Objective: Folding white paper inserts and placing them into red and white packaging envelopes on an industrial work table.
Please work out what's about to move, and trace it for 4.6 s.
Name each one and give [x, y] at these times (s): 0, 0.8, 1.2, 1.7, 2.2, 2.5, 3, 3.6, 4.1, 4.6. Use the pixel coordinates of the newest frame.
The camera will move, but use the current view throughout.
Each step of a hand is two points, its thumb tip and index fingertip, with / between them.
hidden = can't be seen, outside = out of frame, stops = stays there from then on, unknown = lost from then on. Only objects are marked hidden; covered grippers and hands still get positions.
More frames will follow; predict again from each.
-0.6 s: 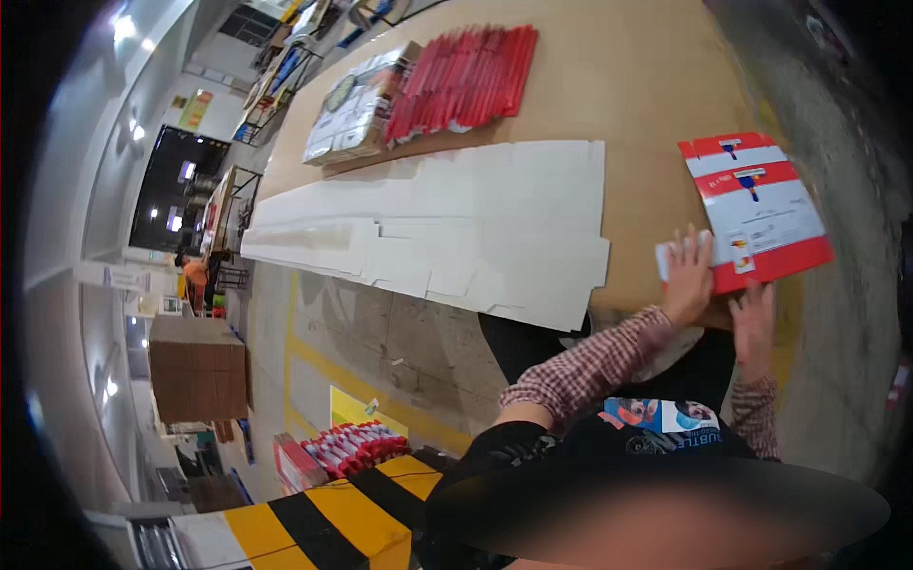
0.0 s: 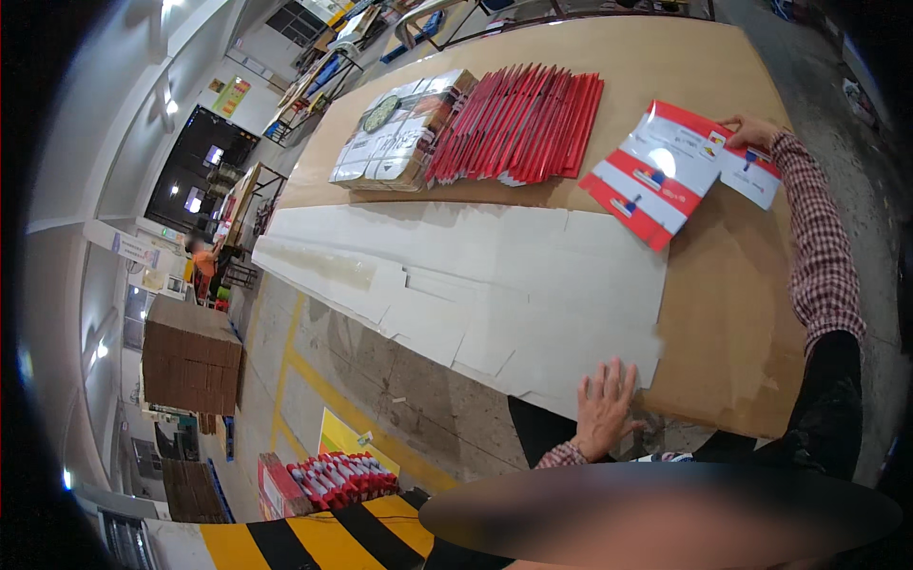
red and white printed carton blank: [671, 168] [599, 155] stops
red and white printed carton blank: [606, 302] [646, 313] [693, 335] [761, 346] [782, 334] [802, 359] [805, 364] [789, 335] [759, 333] [783, 372]
left hand: [637, 421]/[633, 365] [713, 418]/[710, 407] [685, 399]/[693, 387] [698, 423]/[727, 390] [740, 395]/[746, 378] [745, 430]/[767, 397] [747, 426]/[773, 399] [701, 389]/[696, 376] [668, 364]/[664, 345] [635, 393]/[636, 352]
right hand: [729, 147]/[715, 124] [681, 343]/[661, 303] [729, 442]/[736, 384] [801, 415]/[806, 393] [817, 395]/[827, 375] [793, 407]/[793, 379] [813, 431]/[830, 401] [791, 387]/[801, 351] [747, 385]/[754, 353] [712, 433]/[710, 396]

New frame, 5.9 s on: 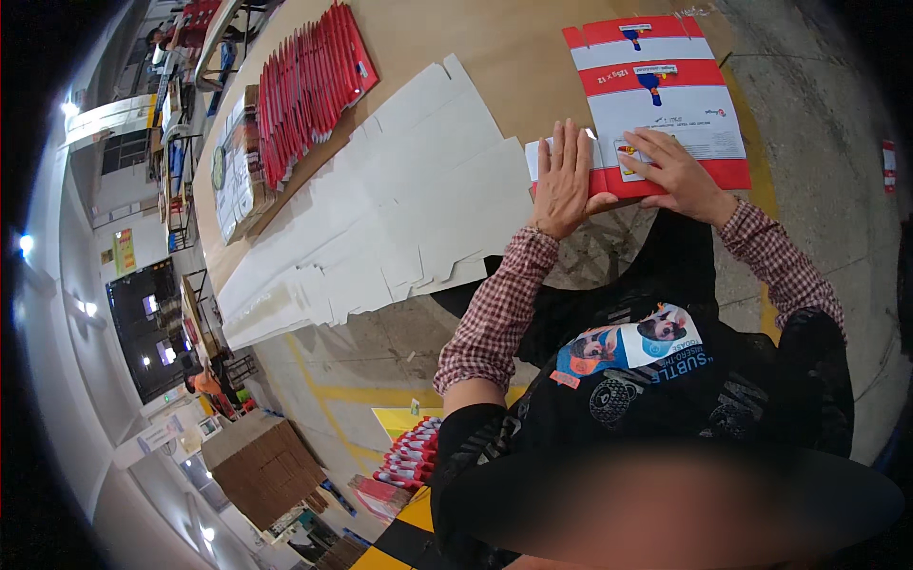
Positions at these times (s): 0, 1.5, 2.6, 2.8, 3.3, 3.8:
red and white printed carton blank: [656, 117] [467, 5] [358, 51] stops
red and white printed carton blank: [454, 168] [454, 168] [549, 122] [566, 127] [619, 95] [624, 109]
left hand: [621, 201]/[579, 132] [564, 238]/[512, 193] [699, 195]/[689, 190] [614, 207]/[603, 195] [635, 161]/[621, 143] [652, 174]/[643, 149]
right hand: [648, 200]/[624, 155] outside [665, 166]/[619, 121] [692, 192]/[640, 142] [720, 118]/[713, 99] [695, 132]/[685, 96]

